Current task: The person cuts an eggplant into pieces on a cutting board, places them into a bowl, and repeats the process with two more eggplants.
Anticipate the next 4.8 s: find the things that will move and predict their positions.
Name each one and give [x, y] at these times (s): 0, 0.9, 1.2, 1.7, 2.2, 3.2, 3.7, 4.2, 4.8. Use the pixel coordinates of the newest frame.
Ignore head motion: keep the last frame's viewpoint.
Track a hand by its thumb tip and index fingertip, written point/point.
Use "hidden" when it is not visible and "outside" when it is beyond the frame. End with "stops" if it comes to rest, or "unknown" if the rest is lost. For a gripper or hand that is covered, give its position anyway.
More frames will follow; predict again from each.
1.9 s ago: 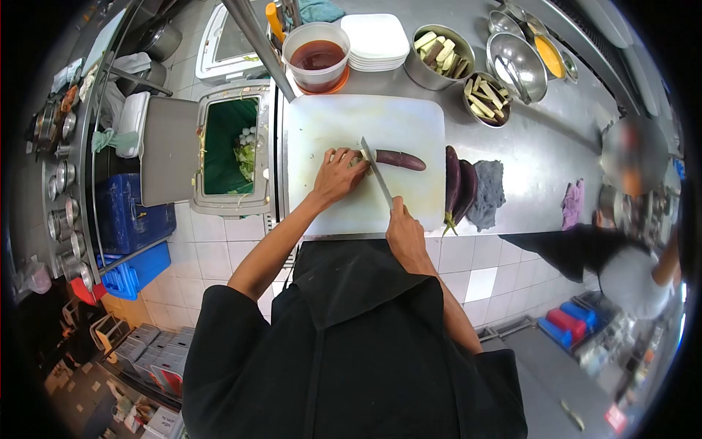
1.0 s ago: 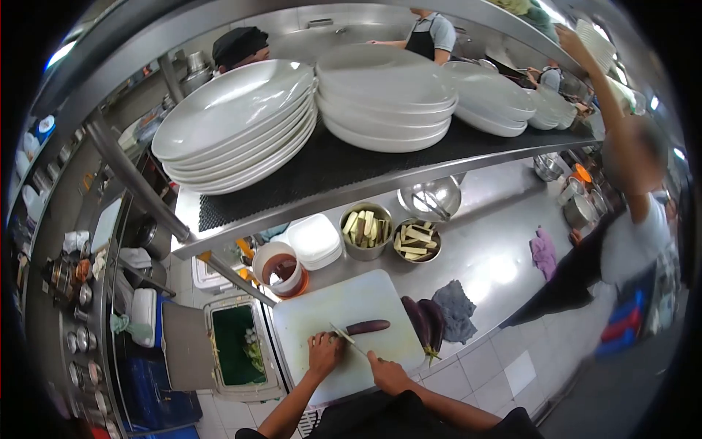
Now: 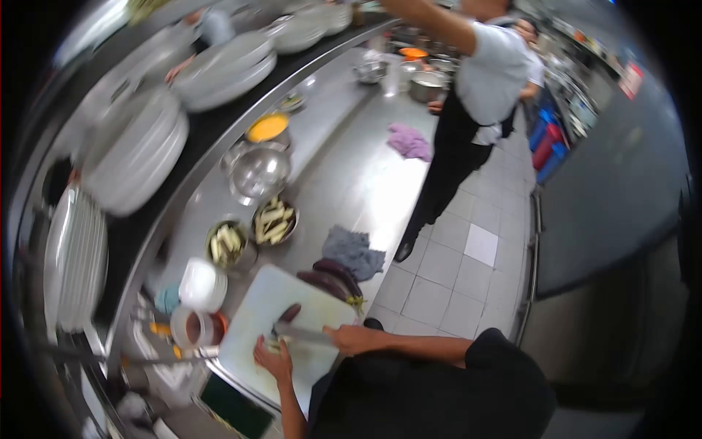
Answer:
steel cleaver: [305, 334] [310, 308] [309, 306] [302, 315] [295, 333] [286, 334] [298, 333] [303, 341] [331, 326]
bunch of eggplant sticks: [272, 345] hidden hidden hidden [270, 360] stops
short eggplant section: hidden hidden [281, 336] [287, 341] [284, 338] [284, 342] [292, 346] stops
left hand: [281, 338]/[260, 334] [288, 332]/[270, 318] [287, 339]/[277, 325] [285, 343]/[285, 337] [284, 342]/[282, 338] [287, 343]/[285, 337] [293, 348]/[290, 346] stops
right hand: [336, 341]/[326, 330] [333, 321]/[332, 310] [334, 320]/[332, 309] [329, 326]/[321, 309] [323, 341]/[321, 335] [317, 338]/[309, 332] [326, 336]/[320, 329] [335, 343]/[326, 339] [344, 330]/[337, 321]

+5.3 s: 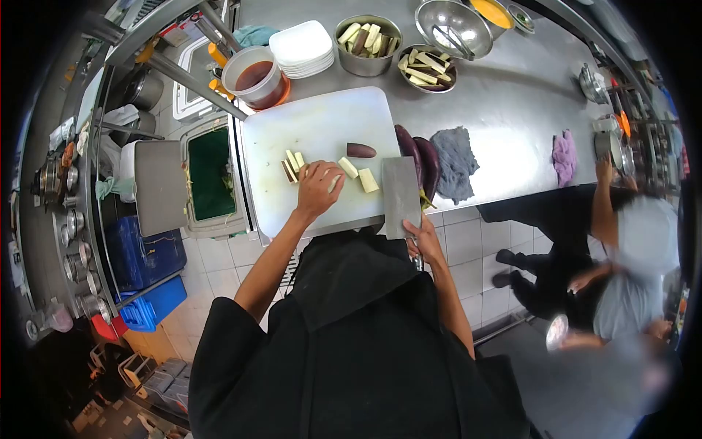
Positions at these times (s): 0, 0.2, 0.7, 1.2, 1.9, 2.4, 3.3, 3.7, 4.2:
steel cleaver: [401, 202] [398, 197] [383, 197] [390, 201] [306, 148] [311, 152] stops
short eggplant section: [332, 180] [352, 177] [359, 178] stops
left hand: [341, 173]/[339, 169] [360, 176]/[359, 173] [363, 183]/[366, 176] [362, 178]/[362, 175] [246, 191]/[243, 184] [311, 219]/[312, 210] [431, 288]/[434, 280] [452, 274]/[454, 266] [503, 212]/[508, 206]
right hand: [405, 218]/[405, 208] [404, 219]/[414, 205] [395, 230]/[400, 216] [400, 221]/[408, 206] [310, 174]/[310, 157] unknown

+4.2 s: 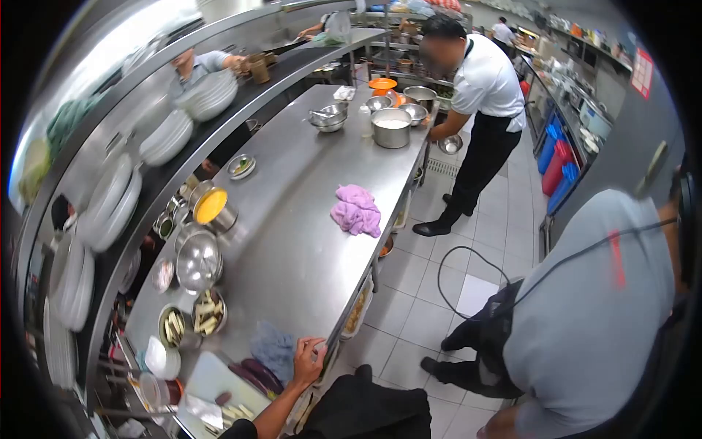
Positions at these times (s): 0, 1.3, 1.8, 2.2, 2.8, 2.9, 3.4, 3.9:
left hand: [324, 346]/[322, 338] [306, 363]/[292, 343] outside outside unknown

